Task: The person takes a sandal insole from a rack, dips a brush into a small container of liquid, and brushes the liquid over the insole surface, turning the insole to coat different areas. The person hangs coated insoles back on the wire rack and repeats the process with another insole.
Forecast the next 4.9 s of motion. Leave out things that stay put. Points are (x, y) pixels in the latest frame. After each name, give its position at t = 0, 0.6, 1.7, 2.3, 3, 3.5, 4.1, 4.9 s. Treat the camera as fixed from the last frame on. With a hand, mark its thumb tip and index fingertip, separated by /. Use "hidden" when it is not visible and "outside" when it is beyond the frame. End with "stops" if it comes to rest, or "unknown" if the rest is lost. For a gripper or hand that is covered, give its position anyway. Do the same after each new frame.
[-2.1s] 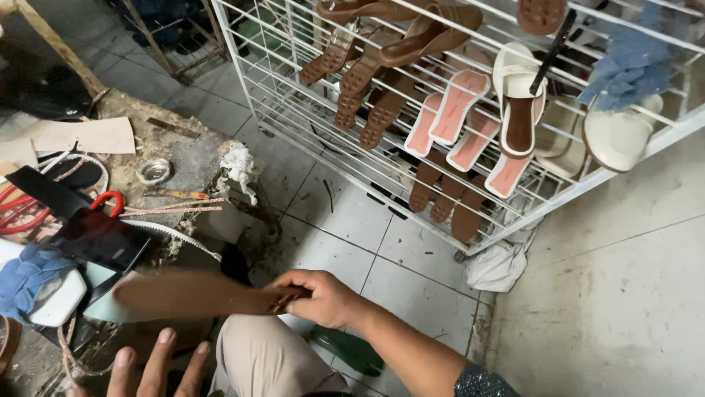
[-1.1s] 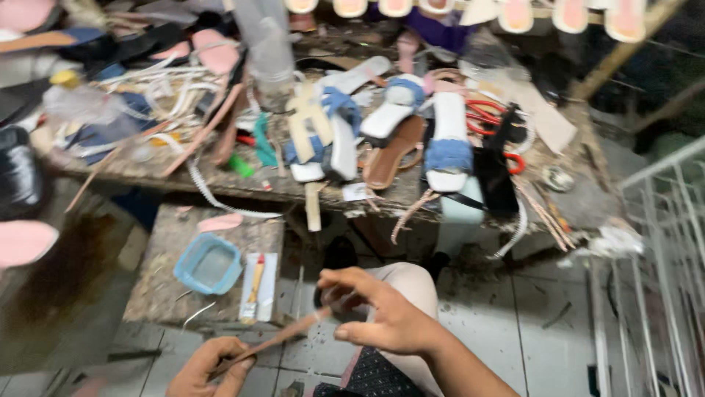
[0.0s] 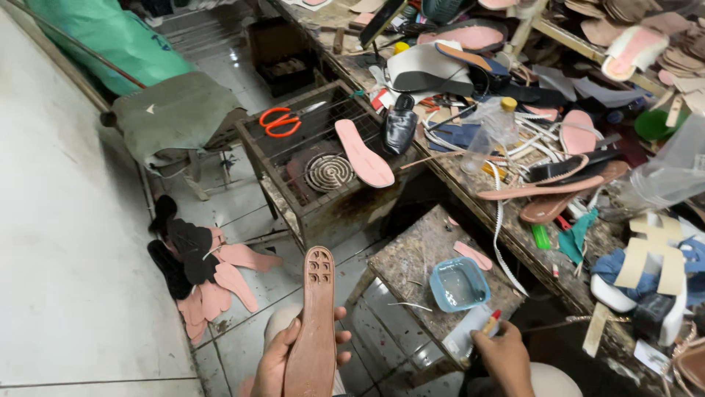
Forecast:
brown sandal sole: (315, 336) (328, 356) (365, 377) (412, 393) outside outside stops
wooden brush with red tip: (487, 329) (535, 325) (518, 313) (504, 378) (515, 383) (512, 388) (489, 392) outside
left hand: (292, 320)/(325, 299) (310, 324)/(351, 316) (348, 342)/(387, 332) (398, 366)/(430, 335) (392, 367)/(427, 346) (391, 368)/(427, 345) (392, 365)/(422, 343) (387, 359)/(421, 337)
right hand: (476, 333)/(504, 325) (528, 329)/(521, 318) (502, 313)/(506, 311) (470, 371)/(482, 352) (474, 375)/(486, 356) (471, 381)/(482, 359) (455, 386)/(463, 363) (455, 390)/(463, 363)

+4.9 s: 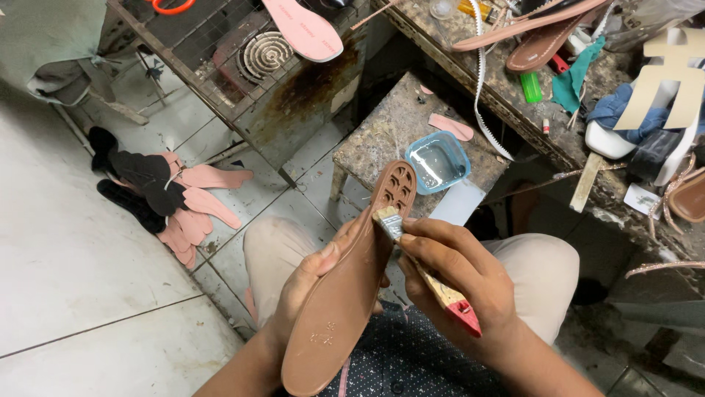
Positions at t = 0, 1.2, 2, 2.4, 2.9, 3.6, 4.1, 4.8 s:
brown sandal sole: (348, 279) (356, 265) (360, 239) (366, 236) (362, 220) (370, 231) (368, 230) (334, 229)
wooden brush with red tip: (430, 276) (411, 309) (469, 246) (430, 249) (382, 317) (405, 303) (394, 327) (451, 156)
left hand: (328, 248)/(374, 216) (336, 244)/(378, 201) (316, 227)/(374, 196) (329, 228)/(373, 189) (322, 224)/(359, 181) (336, 229)/(378, 188) (333, 220)/(376, 186) (285, 227)/(332, 193)
right hand: (404, 265)/(408, 237) (387, 294)/(389, 267) (428, 250)/(434, 226) (396, 261)/(401, 237) (357, 301)/(367, 280) (382, 288)/(387, 266) (369, 312)/(370, 293) (435, 161)/(445, 158)

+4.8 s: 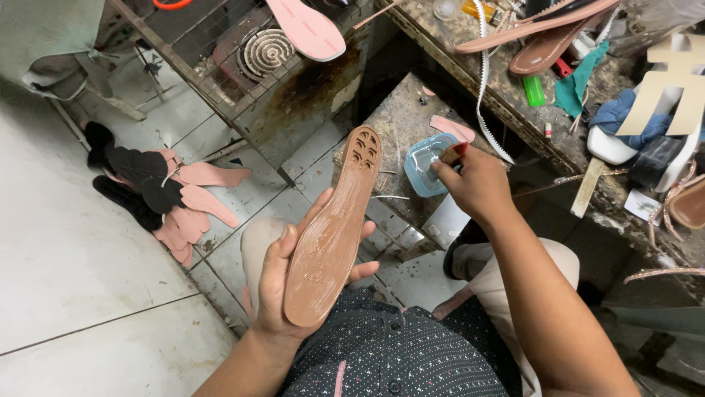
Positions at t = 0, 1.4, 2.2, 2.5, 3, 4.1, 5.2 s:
brown sandal sole: (334, 229) (385, 225) (384, 223) (384, 222) (380, 225) (383, 236) (380, 235)
wooden brush with red tip: (452, 158) (456, 253) (443, 272) (437, 274) (426, 284) (421, 292) (397, 333)
left hand: (285, 227)/(332, 193) (331, 227)/(385, 191) (342, 235)/(384, 191) (341, 232)/(382, 192) (335, 229)/(380, 192) (341, 221)/(388, 200) (341, 215)/(387, 198)
right hand: (436, 162)/(445, 159) (411, 260)/(415, 236) (394, 269)/(402, 244) (390, 273)/(398, 250) (377, 282)/(389, 258) (377, 281)/(386, 259) (358, 317)/(360, 293)

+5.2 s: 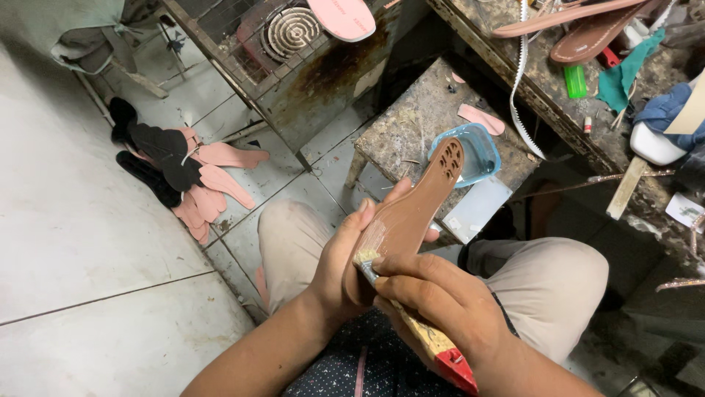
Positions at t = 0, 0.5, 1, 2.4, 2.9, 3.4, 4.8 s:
brown sandal sole: (401, 224) (401, 222) (380, 221) (415, 251) (396, 215) (388, 230) (414, 246)
wooden brush with red tip: (419, 325) (411, 337) (469, 290) (534, 216) (457, 287) (459, 269) (473, 221)
left hand: (363, 201)/(411, 186) (366, 197)/(411, 183) (339, 196)/(387, 180) (360, 241)/(378, 161) (383, 259)/(392, 172) (395, 268)/(400, 179) (359, 199)/(400, 141)
right hand: (378, 306)/(382, 282) (373, 319)/(372, 298) (424, 280)/(426, 256) (488, 230)/(490, 203) (402, 260)/(425, 231) (410, 244)/(429, 216) (433, 203)/(441, 172)

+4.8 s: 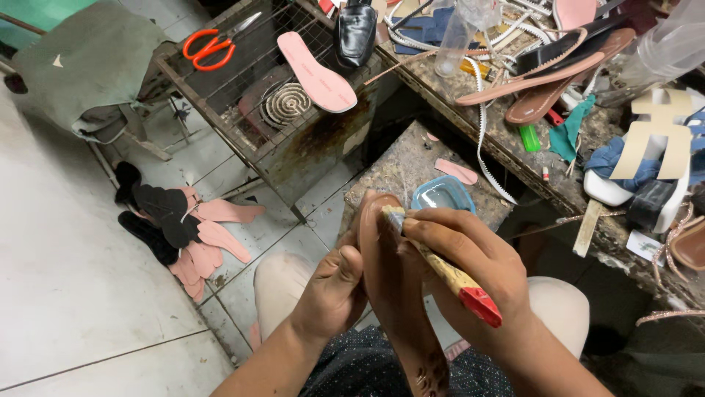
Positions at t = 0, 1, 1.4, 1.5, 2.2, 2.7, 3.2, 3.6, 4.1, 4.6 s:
brown sandal sole: (397, 292) (398, 307) (372, 299) (359, 301) (362, 305) (364, 306) (359, 304) (354, 288) (362, 285) (370, 291)
wooden brush with red tip: (443, 267) (417, 296) (422, 293) (429, 282) (419, 294) (444, 233) (476, 199) (461, 198) (501, 231) (441, 275)
left hand: (345, 252)/(380, 199) (347, 251)/(393, 212) (330, 219)/(402, 232) (336, 202)/(400, 243) (345, 221)/(397, 213) (338, 224)/(394, 223) (320, 255)/(382, 256) (323, 269)/(363, 261) (332, 270)/(373, 260) (343, 277)/(386, 256)
right hand: (408, 253)/(412, 226) (396, 286)/(391, 245) (395, 289)/(393, 258) (400, 275)/(400, 250) (391, 284)/(387, 255) (413, 240)/(416, 223) (454, 204)/(463, 198) (445, 205)/(455, 200) (485, 233)/(474, 226) (408, 285)/(411, 266)

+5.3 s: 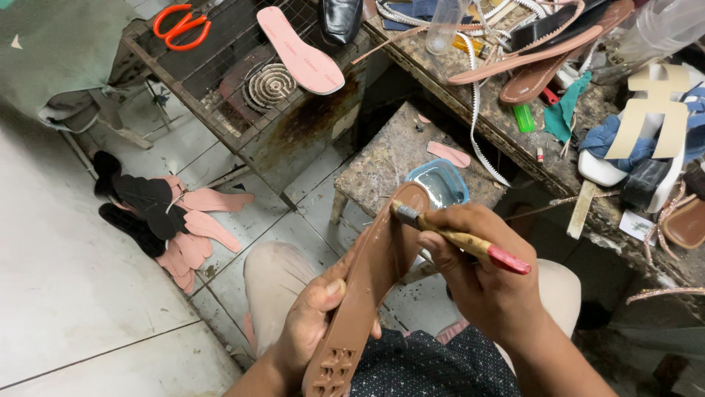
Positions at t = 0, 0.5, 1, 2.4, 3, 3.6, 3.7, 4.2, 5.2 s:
brown sandal sole: (363, 290) (362, 290) (353, 291) (355, 294) (353, 290) (355, 288) (353, 286) (361, 217) (371, 221)
wooden brush with red tip: (460, 239) (449, 252) (450, 261) (418, 290) (422, 313) (406, 321) (402, 331) (467, 188) (470, 244)
left hand: (336, 285)/(375, 239) (336, 285)/(372, 238) (325, 274)/(362, 230) (332, 273)/(363, 231) (334, 261)/(368, 216) (329, 264)/(364, 225) (331, 265)/(365, 222) (321, 218)/(360, 212) (370, 288)/(337, 234)
right hand: (425, 241)/(433, 222) (409, 253)/(418, 232) (415, 261)/(422, 239) (385, 292)/(389, 262) (389, 309)/(391, 284) (379, 316)/(377, 288) (373, 325)/(370, 299) (448, 194)/(455, 185) (442, 258)/(446, 233)

